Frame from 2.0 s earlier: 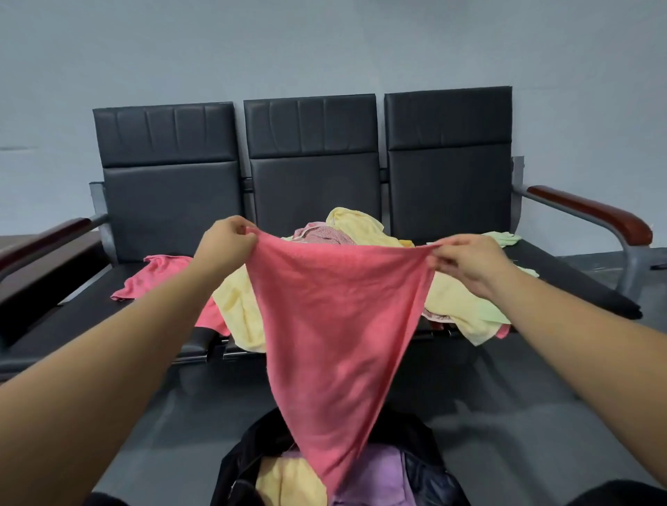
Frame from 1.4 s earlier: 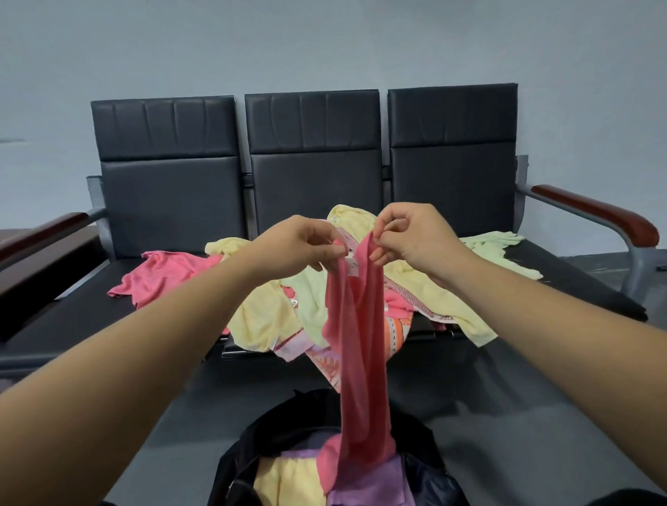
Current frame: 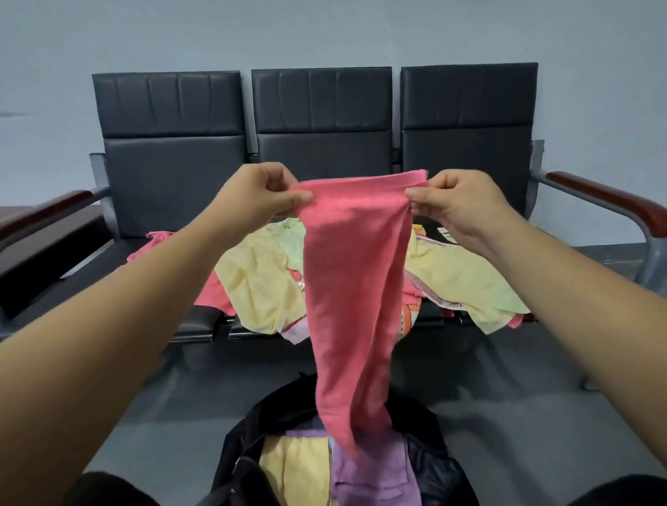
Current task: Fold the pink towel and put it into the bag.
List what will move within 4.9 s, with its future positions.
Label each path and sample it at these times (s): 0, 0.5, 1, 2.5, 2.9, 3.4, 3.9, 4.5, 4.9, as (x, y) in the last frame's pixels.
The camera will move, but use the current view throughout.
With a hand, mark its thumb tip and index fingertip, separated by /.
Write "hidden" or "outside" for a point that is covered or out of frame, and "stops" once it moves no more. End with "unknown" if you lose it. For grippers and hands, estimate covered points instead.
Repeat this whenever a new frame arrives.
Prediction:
pink towel: (352, 303) (346, 300) (339, 309) (353, 311) (354, 327) (343, 291) (349, 305) (349, 304) (352, 323)
left hand: (312, 196)/(298, 199) (301, 196)/(303, 200) (313, 206)/(315, 213) (331, 283)/(334, 280) (316, 285)/(323, 258) (307, 255)/(315, 249) (308, 253)/(309, 245) (305, 250)/(301, 268) (308, 276)/(312, 269)
right hand: (404, 200)/(417, 201) (395, 205)/(394, 195) (374, 213)/(366, 207) (370, 259)/(364, 259) (383, 251)/(372, 247) (385, 240)/(375, 238) (384, 245)/(379, 243) (383, 249)/(380, 246) (380, 263)/(376, 258)

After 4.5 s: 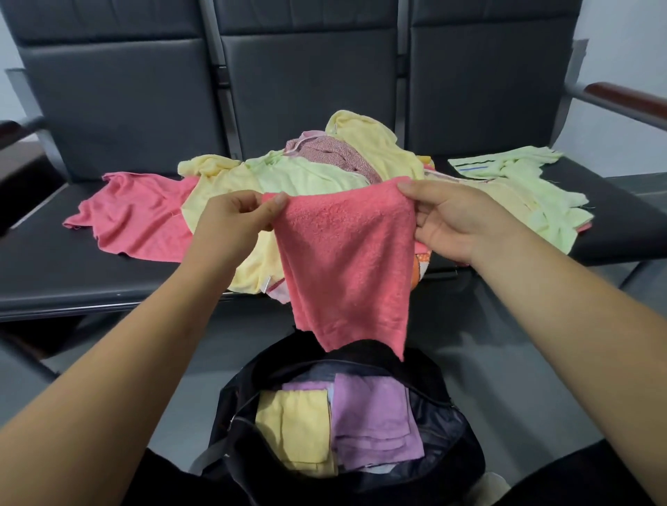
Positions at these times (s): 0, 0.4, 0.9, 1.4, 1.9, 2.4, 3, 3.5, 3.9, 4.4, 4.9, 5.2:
pink towel: (347, 264) (351, 287) (341, 254) (356, 288) (343, 278) (354, 289) (339, 288) (343, 256) (353, 249) (359, 316) (370, 414) (368, 415)
left hand: (285, 192)/(282, 218) (293, 228)/(297, 218) (287, 198)/(288, 194) (304, 225)/(315, 218) (313, 247)/(315, 246) (310, 258)/(312, 227) (306, 225)/(303, 219) (300, 238)/(294, 209) (307, 214)/(297, 224) (319, 271)/(319, 284) (342, 369)/(336, 380) (352, 389)/(340, 400)
right hand: (394, 189)/(389, 184) (389, 208)/(382, 201) (394, 188)/(396, 186) (381, 229)/(389, 176) (373, 246)/(371, 233) (382, 228)/(372, 201) (378, 216)/(374, 205) (376, 239)/(374, 211) (390, 213)/(397, 203) (394, 275)/(389, 266) (394, 392)/(395, 398) (383, 388)/(395, 389)

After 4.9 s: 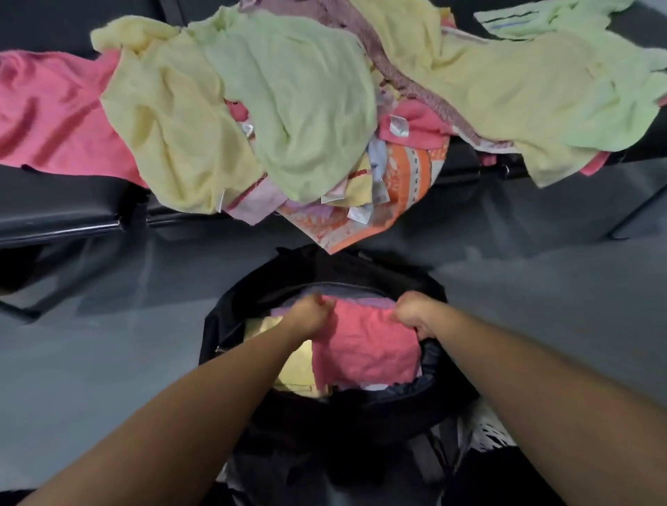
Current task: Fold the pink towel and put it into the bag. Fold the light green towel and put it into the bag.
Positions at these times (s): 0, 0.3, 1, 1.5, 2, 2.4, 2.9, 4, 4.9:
pink towel: (365, 343) (363, 341) (367, 342) (380, 338) stops
light green towel: (296, 96) (296, 96) (296, 96) (296, 96) (304, 91) (285, 73) outside (348, 184) (308, 224)
left hand: (332, 296)/(326, 307) (345, 315)/(332, 325) (322, 308)/(318, 317) (270, 118)/(276, 132) (308, 125)/(296, 127) (265, 39)/(257, 55) unknown
right hand: (391, 317)/(392, 322) (380, 311)/(392, 311) (402, 323)/(404, 324) (391, 121)/(391, 125) (350, 123)/(384, 137) (338, 84)/(350, 83) unknown

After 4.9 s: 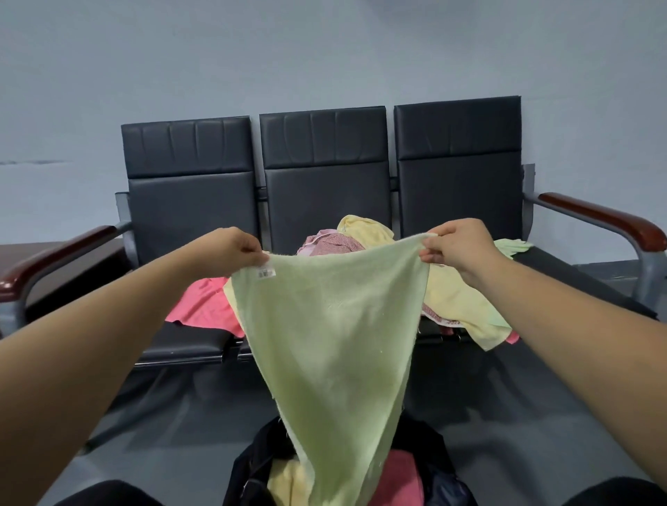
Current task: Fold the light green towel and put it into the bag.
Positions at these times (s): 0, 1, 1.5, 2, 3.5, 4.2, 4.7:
light green towel: (339, 349) (346, 358) (342, 314) (343, 294) (352, 345) (348, 335) (369, 328)
left hand: (266, 256)/(254, 269) (324, 271)/(319, 277) (307, 183)/(307, 194) (301, 157)/(296, 167) (334, 270)/(348, 275) (321, 255)/(334, 258) (343, 296)/(351, 293)
right hand: (429, 244)/(427, 243) (345, 232)/(351, 241) (391, 191)/(391, 196) (401, 147)/(399, 142) (373, 262)/(360, 285) (356, 272)/(345, 277) (383, 258)/(372, 261)

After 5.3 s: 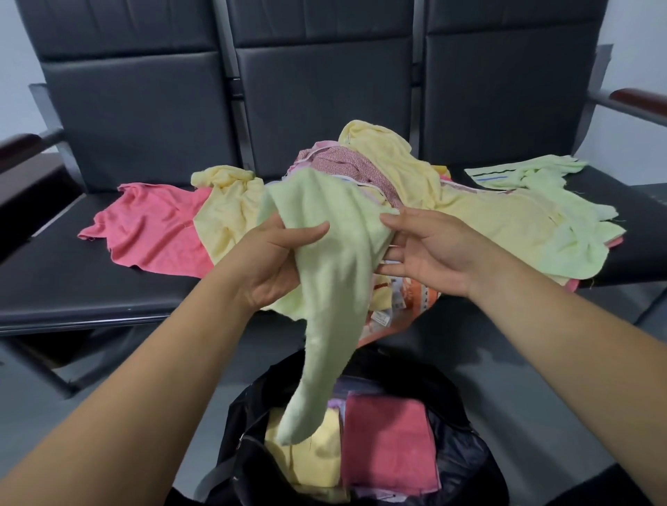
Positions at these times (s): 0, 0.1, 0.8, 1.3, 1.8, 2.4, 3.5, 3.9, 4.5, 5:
light green towel: (333, 276) (334, 282) (351, 297) (360, 295) (369, 274) (369, 257) (361, 296) (365, 301) (380, 291) (358, 286)
left hand: (330, 232)/(340, 209) (323, 250)/(331, 218) (311, 241)/(314, 252) (313, 233)/(324, 225) (303, 196)/(318, 187) (301, 185)/(309, 170) (297, 222)/(295, 225) (315, 228)/(298, 230) (355, 301)/(364, 275) (328, 212)/(364, 218)
right hand: (377, 222)/(373, 222) (384, 216)/(366, 218) (392, 215)/(395, 220) (396, 217)/(387, 212) (409, 180)/(387, 174) (426, 158)/(410, 158) (414, 221)/(416, 219) (424, 211)/(414, 210) (406, 207)/(383, 193) (412, 201)/(368, 233)

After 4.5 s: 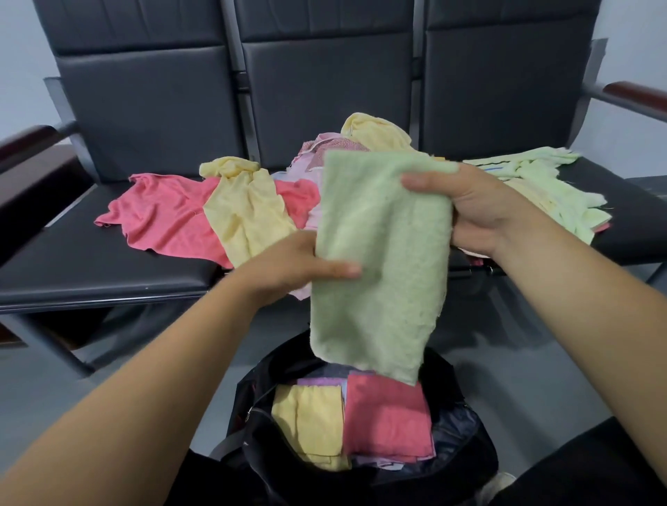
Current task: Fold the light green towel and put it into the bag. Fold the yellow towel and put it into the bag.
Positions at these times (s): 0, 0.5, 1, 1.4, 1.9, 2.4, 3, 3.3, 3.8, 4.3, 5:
light green towel: (379, 261) (361, 257) (361, 263) (358, 267) (356, 261) (352, 248) (328, 255) (313, 359) (335, 398) (306, 408) (305, 421)
left hand: (357, 271)/(365, 248) (334, 190)/(366, 196) (331, 238)/(337, 237) (304, 223)/(315, 221) (304, 227)/(304, 221) (303, 220)/(305, 208) (289, 236)/(285, 202) (284, 336)/(290, 306) (314, 395)/(315, 377) (286, 416)/(279, 382) (285, 349)/(284, 356)
right hand: (402, 185)/(383, 174) (408, 182)/(369, 212) (399, 205)/(387, 203) (397, 214)/(379, 213) (398, 218)/(384, 209) (399, 208)/(395, 199) (365, 220)/(378, 189) (347, 341)/(346, 319) (357, 385)/(368, 361) (331, 418)/(348, 389) (331, 340)/(335, 340)

